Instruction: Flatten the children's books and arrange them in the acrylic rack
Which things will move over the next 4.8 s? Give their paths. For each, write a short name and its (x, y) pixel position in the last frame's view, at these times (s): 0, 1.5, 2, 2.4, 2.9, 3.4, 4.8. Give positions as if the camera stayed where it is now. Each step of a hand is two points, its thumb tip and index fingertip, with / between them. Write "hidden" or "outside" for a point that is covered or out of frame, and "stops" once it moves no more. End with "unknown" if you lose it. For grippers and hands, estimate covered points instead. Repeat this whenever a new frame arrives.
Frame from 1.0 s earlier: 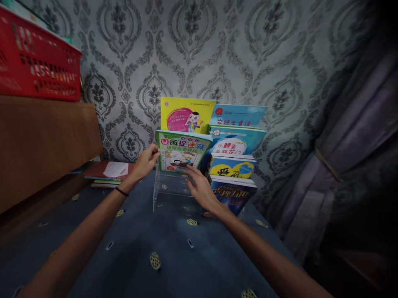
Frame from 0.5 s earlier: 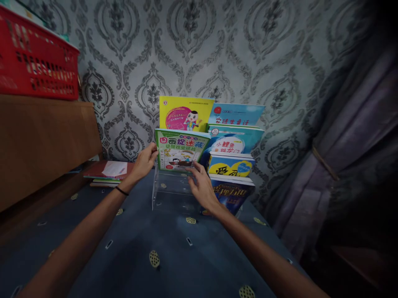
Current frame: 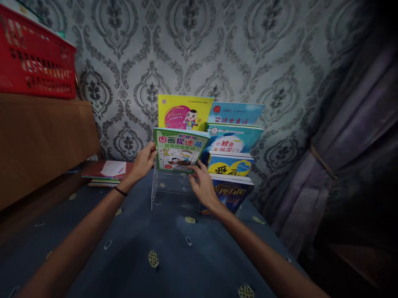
reddish-brown children's picture book: (109, 169) (107, 169) (110, 171) (108, 174) (104, 191) (108, 231) (121, 263)
left hand: (156, 152)/(156, 154) (123, 181)/(119, 172) (118, 183)/(119, 177) (114, 186)/(117, 183) (103, 211)/(108, 209) (109, 259)/(114, 258) outside/(132, 250)
right hand: (190, 175)/(185, 167) (168, 240)/(161, 238) (169, 239)/(162, 238) (169, 238)/(162, 239) (169, 241)/(161, 240) (165, 244)/(158, 239) (157, 243)/(153, 229)

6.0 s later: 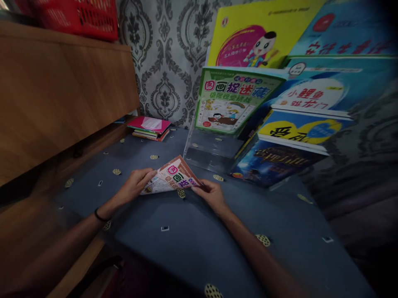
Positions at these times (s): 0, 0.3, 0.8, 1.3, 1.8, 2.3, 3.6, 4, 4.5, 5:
reddish-brown children's picture book: (170, 179) (171, 184) (170, 205) (168, 206) (168, 199) (169, 199) (167, 202) (167, 204) (169, 208) (167, 208)
left hand: (156, 172)/(147, 182) (159, 182)/(154, 193) (159, 211)/(158, 208) (145, 175)/(153, 172) (145, 175)/(153, 171) (144, 175)/(153, 172) (143, 175)/(152, 172) (134, 195)/(140, 185) (135, 197)/(142, 186) (145, 183)/(152, 176)
right hand: (190, 187)/(188, 184) (192, 194)/(189, 190) (197, 204)/(189, 196) (205, 205)/(190, 198) (143, 213)/(136, 213) (134, 211)/(126, 211) (145, 197)/(134, 197) (144, 196)/(138, 197) (153, 178)/(146, 177) (155, 177)/(151, 176)

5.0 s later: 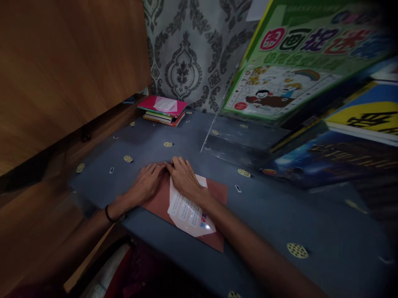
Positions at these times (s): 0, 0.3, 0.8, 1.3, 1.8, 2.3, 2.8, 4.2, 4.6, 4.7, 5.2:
reddish-brown children's picture book: (185, 203) (184, 205) (186, 201) (186, 199) (188, 199) (187, 198) (185, 197) (206, 190) (216, 197) (209, 202) (200, 203)
left hand: (159, 174)/(167, 167) (159, 175)/(168, 166) (159, 175)/(167, 166) (173, 177)/(179, 171) (219, 198)/(225, 191) (210, 243)/(228, 238) (197, 240)/(225, 247) (204, 198)/(201, 196) (200, 175)/(191, 172) (186, 181)/(180, 180) (176, 176)/(178, 178)
right hand: (171, 168)/(166, 166) (176, 171)/(170, 169) (209, 185)/(200, 181) (234, 193)/(217, 184) (238, 194)/(219, 186) (238, 194)/(220, 186) (238, 195)/(219, 186) (239, 199)/(234, 186) (244, 212)/(226, 204) (231, 213)/(229, 214) (211, 190)/(208, 195)

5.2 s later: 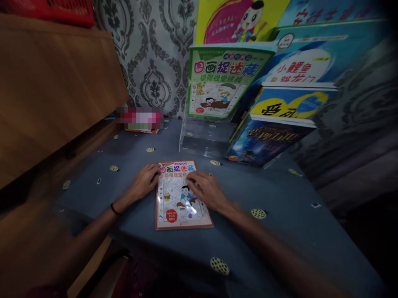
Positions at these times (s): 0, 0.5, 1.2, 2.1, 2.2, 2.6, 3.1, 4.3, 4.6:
left hand: (158, 175)/(161, 176) (156, 178)/(163, 174) (159, 177)/(164, 172) (197, 190)/(203, 183) (199, 198)/(206, 191) (199, 233)/(218, 232) (164, 193)/(173, 186) (163, 188)/(162, 178) (170, 185)/(166, 173)
right hand: (187, 180)/(186, 184) (155, 177)/(151, 165) (191, 170)/(186, 162) (198, 163)/(191, 157) (197, 164)/(191, 157) (195, 166)/(190, 159) (161, 244)/(156, 221) (192, 186)/(189, 174) (195, 186)/(191, 175)

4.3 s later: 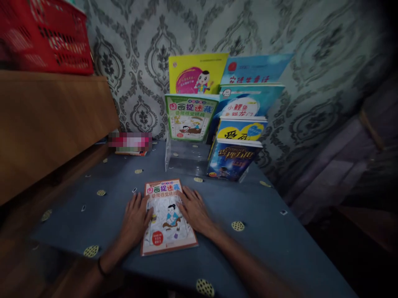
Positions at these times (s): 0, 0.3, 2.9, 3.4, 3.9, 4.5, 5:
reddish-brown children's picture book: (167, 214) (169, 214) (190, 111) (189, 116) stops
left hand: (150, 207)/(149, 197) (155, 203)/(152, 192) (170, 106)/(173, 104) (169, 112)/(170, 111) (170, 112)/(171, 113) (169, 111)/(171, 112) (172, 110)/(171, 113)

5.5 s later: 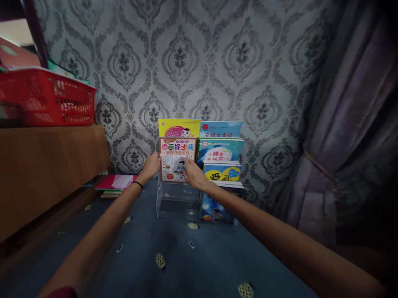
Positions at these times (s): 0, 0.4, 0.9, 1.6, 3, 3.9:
left hand: (159, 158)/(160, 159) (159, 158)/(160, 157) (160, 161)/(163, 161) (164, 163)/(167, 159) (170, 142)/(169, 139) (168, 146)/(169, 139)
right hand: (185, 170)/(181, 160) (184, 171)/(181, 162) (185, 173)/(182, 165) (187, 176)/(181, 169) (187, 177)/(180, 169) (183, 198)/(175, 192)

